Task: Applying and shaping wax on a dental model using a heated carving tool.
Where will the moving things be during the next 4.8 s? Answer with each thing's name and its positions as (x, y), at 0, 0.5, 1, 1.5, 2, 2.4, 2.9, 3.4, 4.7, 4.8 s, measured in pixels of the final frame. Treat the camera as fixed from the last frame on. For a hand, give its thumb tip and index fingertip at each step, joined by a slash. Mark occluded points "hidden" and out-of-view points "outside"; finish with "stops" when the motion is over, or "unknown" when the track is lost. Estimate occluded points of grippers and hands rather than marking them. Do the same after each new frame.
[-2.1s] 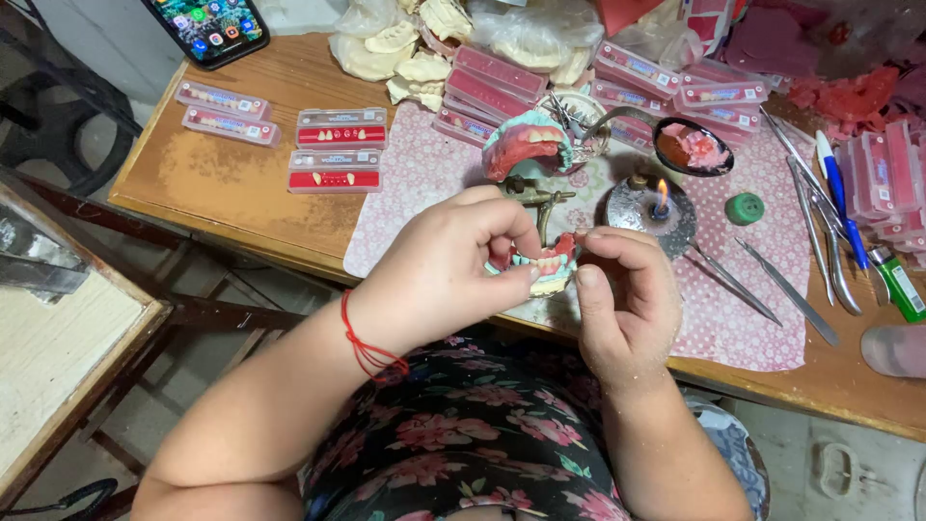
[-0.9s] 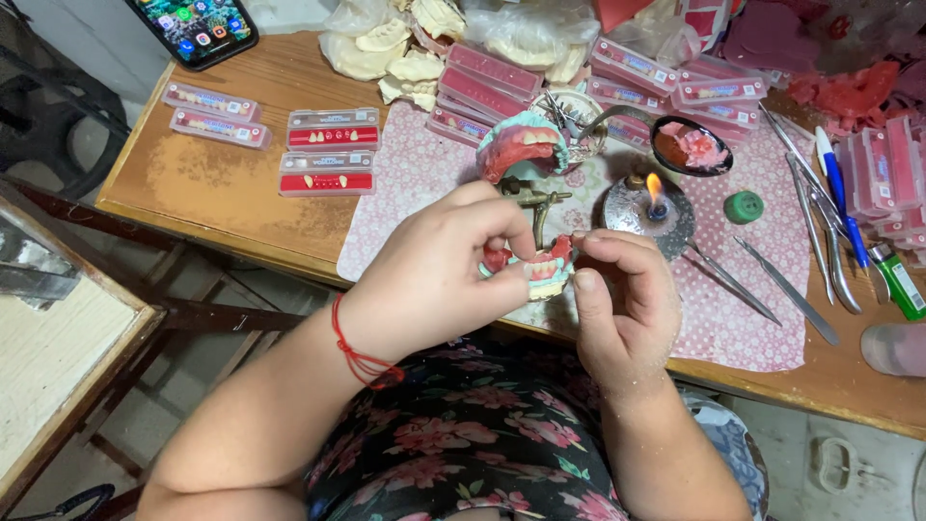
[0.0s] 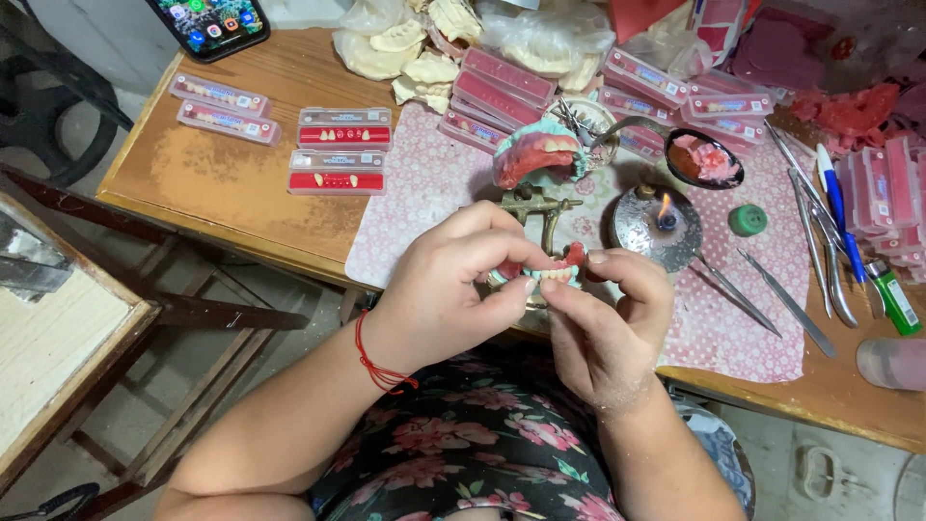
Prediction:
left hand: (522, 275)/(550, 263) (527, 274)/(549, 267) (539, 272)/(540, 268) (540, 268)/(534, 265) (539, 271)/(540, 265) (529, 283)/(533, 265) (547, 296)/(537, 272) (549, 298)/(537, 270) (309, 202)/(301, 167) (315, 204)/(307, 163)
right hand: (557, 300)/(551, 287) (556, 300)/(547, 288) (578, 308)/(577, 289) (578, 300)/(577, 283) (583, 302)/(580, 283) (573, 277)/(566, 260) (549, 279)/(561, 272) (547, 277)/(553, 278) (662, 279)/(621, 303) (669, 289)/(624, 292)

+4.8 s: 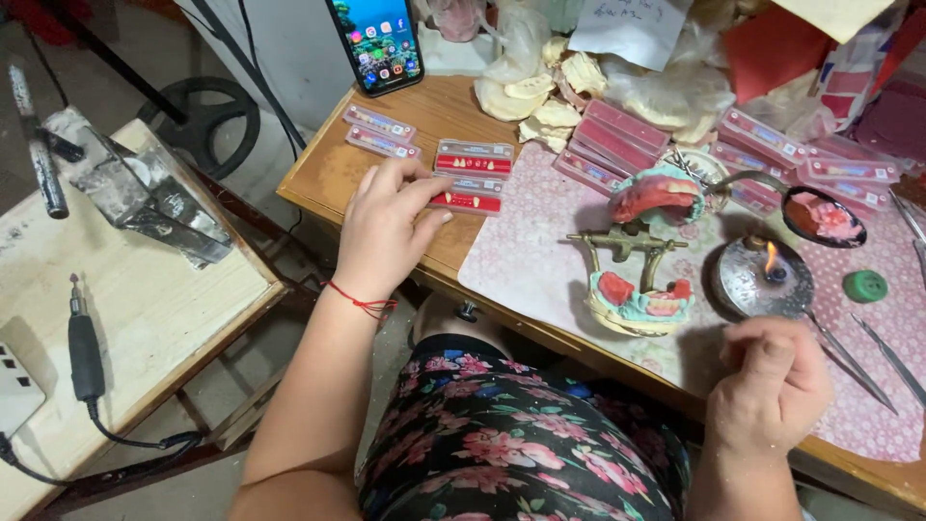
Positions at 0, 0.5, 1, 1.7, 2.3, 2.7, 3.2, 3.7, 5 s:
clear denture tooth case with red insert: (463, 195) (462, 208) (453, 213) (456, 208) (459, 207) (456, 212) (482, 234) (607, 409) outside
left hand: (447, 214)/(450, 179) (452, 235)/(442, 218) (442, 243)/(439, 227) (449, 220)/(441, 217) (442, 213)/(446, 209) (442, 233)/(432, 228) (460, 269)/(446, 203) unknown
right hand: (783, 333)/(729, 333) (807, 355)/(762, 351) (475, 279)/(475, 218) (469, 278)/(472, 215) (471, 280)/(474, 217) (477, 275)/(473, 224) (508, 277)/(504, 243) (603, 413)/(606, 397) outside

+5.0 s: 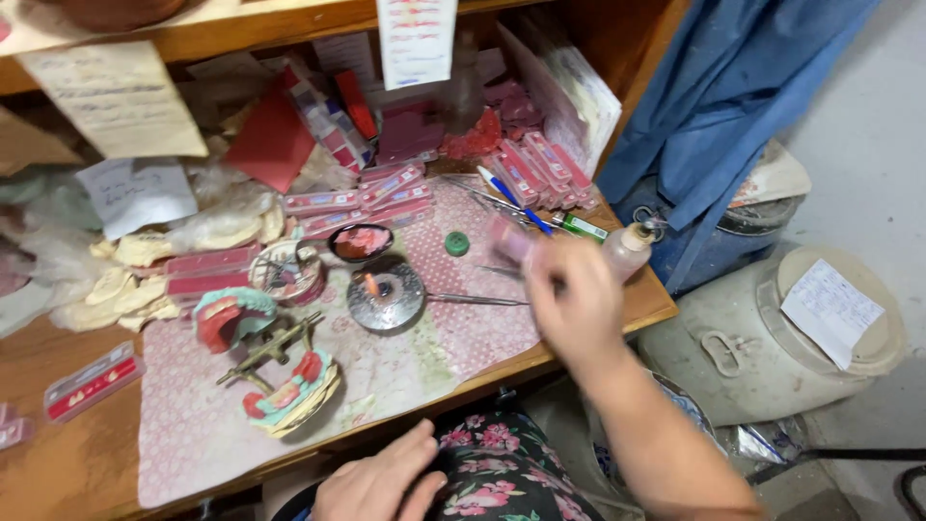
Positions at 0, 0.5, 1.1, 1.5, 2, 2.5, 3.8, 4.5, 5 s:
clear denture tooth case with red insert: (518, 246) (542, 162) (455, 198) stops
left hand: (441, 468)/(430, 436) outside/(359, 497) (286, 430)/(234, 406) (282, 416)/(247, 406) (279, 414)/(247, 408) (278, 420)/(245, 406) (288, 431)/(262, 405) (284, 433)/(257, 399) (277, 429)/(251, 393)
right hand: (531, 261)/(538, 276) (538, 172)/(539, 162) (265, 415)/(268, 391) (263, 410)/(268, 393) (263, 412)/(272, 402) (271, 412)/(274, 392) (260, 401)/(279, 396) (266, 404)/(275, 391) (268, 407)/(275, 394)

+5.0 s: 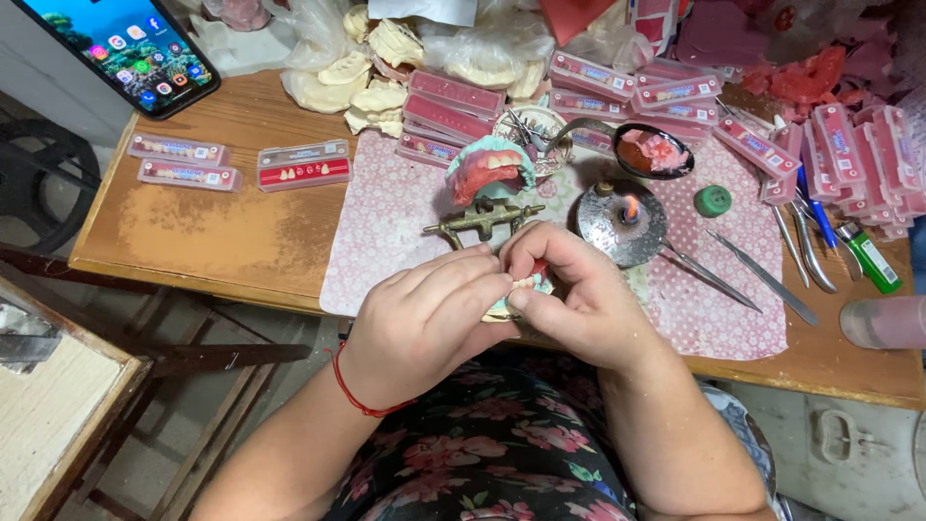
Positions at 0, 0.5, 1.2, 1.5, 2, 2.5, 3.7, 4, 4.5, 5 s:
brass articulator with dental models: (491, 224) (489, 226) (487, 227) (487, 227) (491, 228) (492, 229) (507, 234) (502, 234) (491, 220) (487, 224)
metal wax carving tool: (710, 275) (710, 275) (710, 275) (710, 275) (710, 275) (710, 275) (757, 268) (762, 275) (742, 250) (753, 230)
left hand: (520, 324)/(511, 275) (521, 326)/(507, 277) (517, 332)/(489, 293) (519, 330)/(504, 287) (517, 327)/(512, 295) (513, 323)/(518, 296) (468, 310)/(495, 271) (513, 323)/(515, 267) (529, 305)/(508, 260) (536, 318)/(507, 253)
right hand: (513, 294)/(517, 282) (512, 293)/(516, 284) (501, 294)/(510, 287) (506, 297)/(510, 284) (516, 297)/(514, 278) (523, 300)/(517, 272) (745, 297)/(738, 278) (727, 255)/(715, 240) (770, 248)/(727, 233) (777, 223)/(744, 213)

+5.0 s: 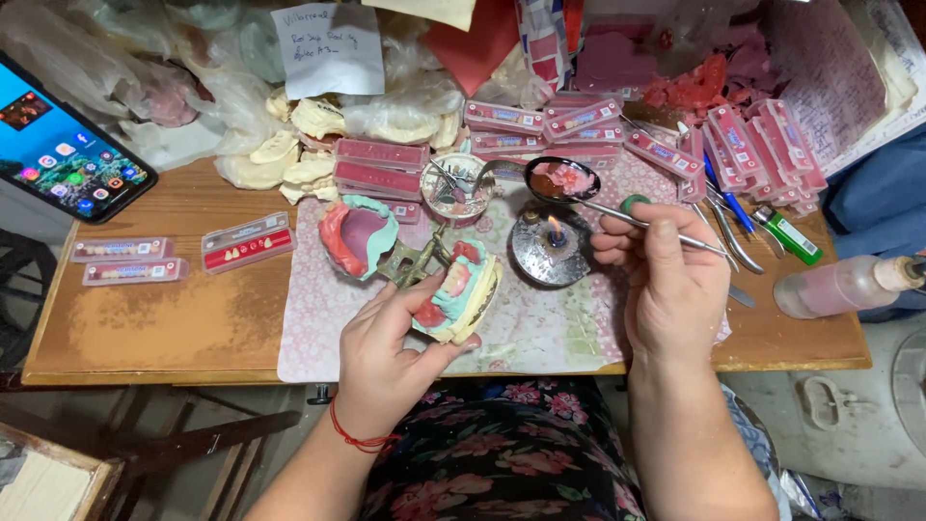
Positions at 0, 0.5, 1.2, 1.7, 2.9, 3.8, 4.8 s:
metal wax carving tool: (648, 227) (639, 245) (640, 256) (540, 313) (532, 345) (541, 338) (558, 331)
right hand: (663, 218)/(639, 214) (662, 234)/(636, 236) (664, 253)/(634, 248) (586, 321)/(558, 311) (563, 360)/(540, 344) (577, 356)/(550, 336) (595, 344)/(566, 326)

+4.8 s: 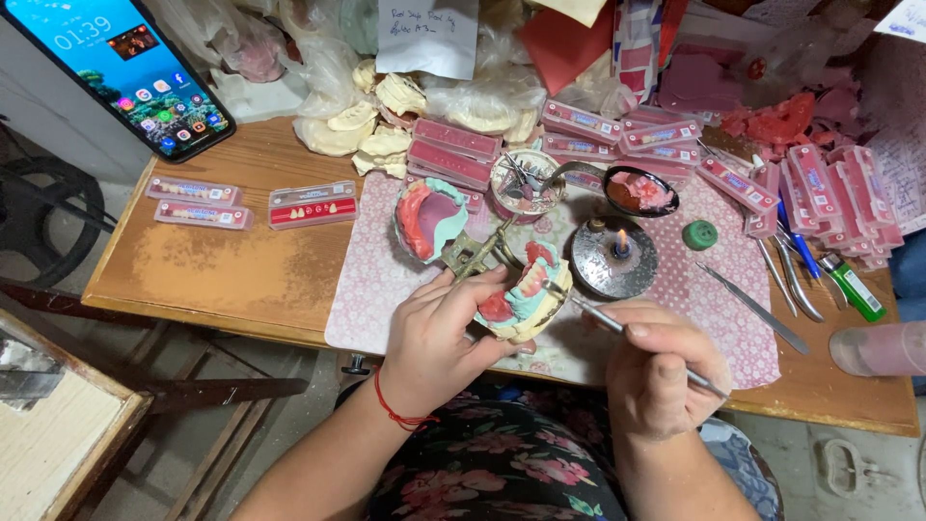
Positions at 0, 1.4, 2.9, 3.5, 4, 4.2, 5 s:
brass articulator with dental models: (477, 255) (495, 273) (482, 278) (499, 285) (521, 238) (549, 196) (525, 209)
clear denture tooth case with red insert: (738, 188) (738, 188) (811, 183) (800, 191) stops
metal wax carving tool: (637, 340) (747, 328) (920, 151) (724, 306) (699, 277) stops
left hand: (530, 348)/(497, 290) (527, 377)/(523, 314) (474, 276)/(457, 221) (500, 276)/(474, 219) (522, 207)/(519, 140) (549, 172)/(546, 104) (537, 197)/(533, 147)
right hand: (665, 360)/(633, 338) (756, 312)/(719, 303) (852, 210)/(863, 186) (742, 290)/(708, 270) (714, 276)/(698, 266) (709, 277)/(697, 268) (745, 274)/(712, 271)

